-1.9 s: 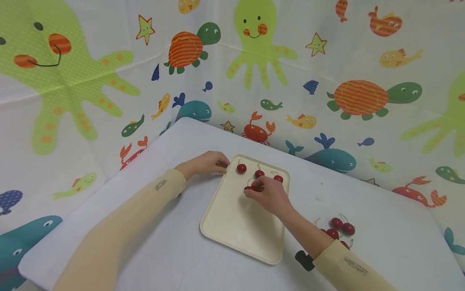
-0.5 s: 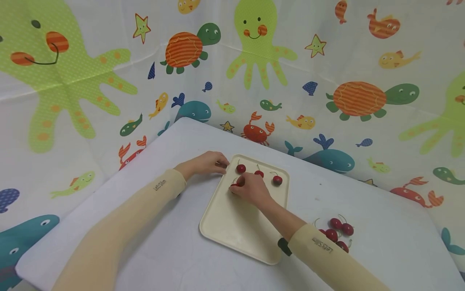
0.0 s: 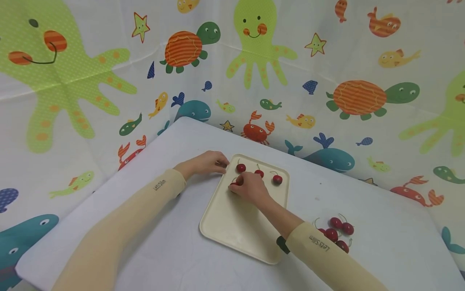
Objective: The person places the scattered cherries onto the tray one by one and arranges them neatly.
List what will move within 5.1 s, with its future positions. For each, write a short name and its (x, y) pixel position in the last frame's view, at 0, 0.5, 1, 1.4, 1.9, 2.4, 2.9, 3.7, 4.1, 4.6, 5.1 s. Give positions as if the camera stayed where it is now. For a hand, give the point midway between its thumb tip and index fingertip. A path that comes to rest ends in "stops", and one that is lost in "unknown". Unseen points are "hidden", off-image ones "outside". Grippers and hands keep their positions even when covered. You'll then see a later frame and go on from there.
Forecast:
right hand: (228, 187) (229, 185) (243, 182) (255, 182) (273, 194) (289, 207) (303, 225) (323, 256) (325, 263) (323, 270) (318, 271)

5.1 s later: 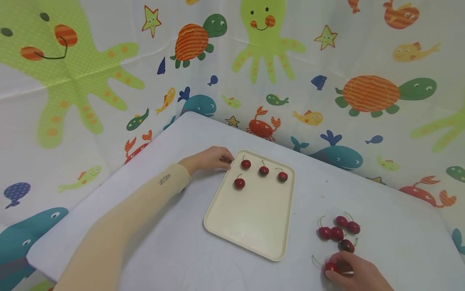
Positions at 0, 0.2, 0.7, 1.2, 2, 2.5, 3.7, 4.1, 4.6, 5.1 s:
red cherry: (331, 269) (328, 262) (320, 245) (310, 225) (288, 202) (277, 196) (265, 188) stops
right hand: (322, 271) (319, 263) (313, 245) (304, 224) (284, 199) (273, 194) (260, 188) (256, 186) (254, 186) (258, 185)

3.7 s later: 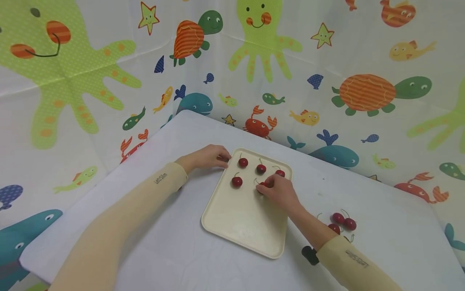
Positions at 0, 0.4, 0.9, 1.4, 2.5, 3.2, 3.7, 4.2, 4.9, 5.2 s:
right hand: (257, 187) (252, 186) (251, 185) (255, 185) (253, 187) (267, 191) (277, 199) (290, 207) (318, 210) (325, 213)

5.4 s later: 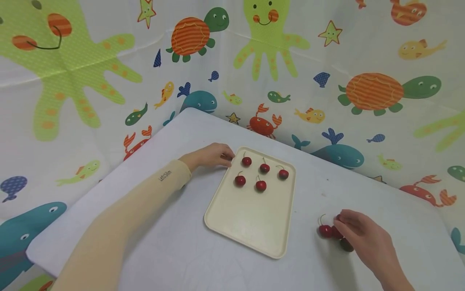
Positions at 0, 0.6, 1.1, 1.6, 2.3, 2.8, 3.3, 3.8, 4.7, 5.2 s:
dark red cherry: (346, 244) (346, 244) (346, 244) (345, 244) (350, 241) (337, 216) (320, 201) (303, 193) (283, 194) (278, 195)
right hand: (335, 217) (351, 239) (346, 246) (342, 245) (347, 242) (334, 218) (317, 200) (299, 193) (278, 194) (272, 195)

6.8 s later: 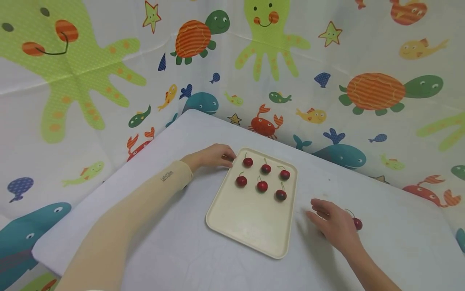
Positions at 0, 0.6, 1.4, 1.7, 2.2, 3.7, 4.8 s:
red cherry: (357, 224) (357, 224) (357, 224) (357, 224) (355, 222) (333, 205) (265, 205)
right hand: (306, 208) (340, 213) (362, 222) (360, 222) (355, 222) (331, 203) (262, 207)

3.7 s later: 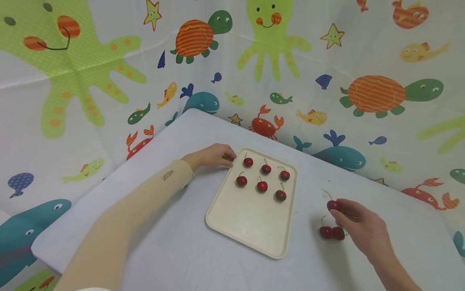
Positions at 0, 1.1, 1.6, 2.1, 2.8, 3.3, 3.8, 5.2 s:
red cherry: (333, 206) (266, 206) (248, 204) (240, 201) (235, 200) (231, 202) stops
right hand: (331, 205) (261, 207) (243, 206) (234, 203) (229, 201) (233, 203) (256, 210) (328, 233)

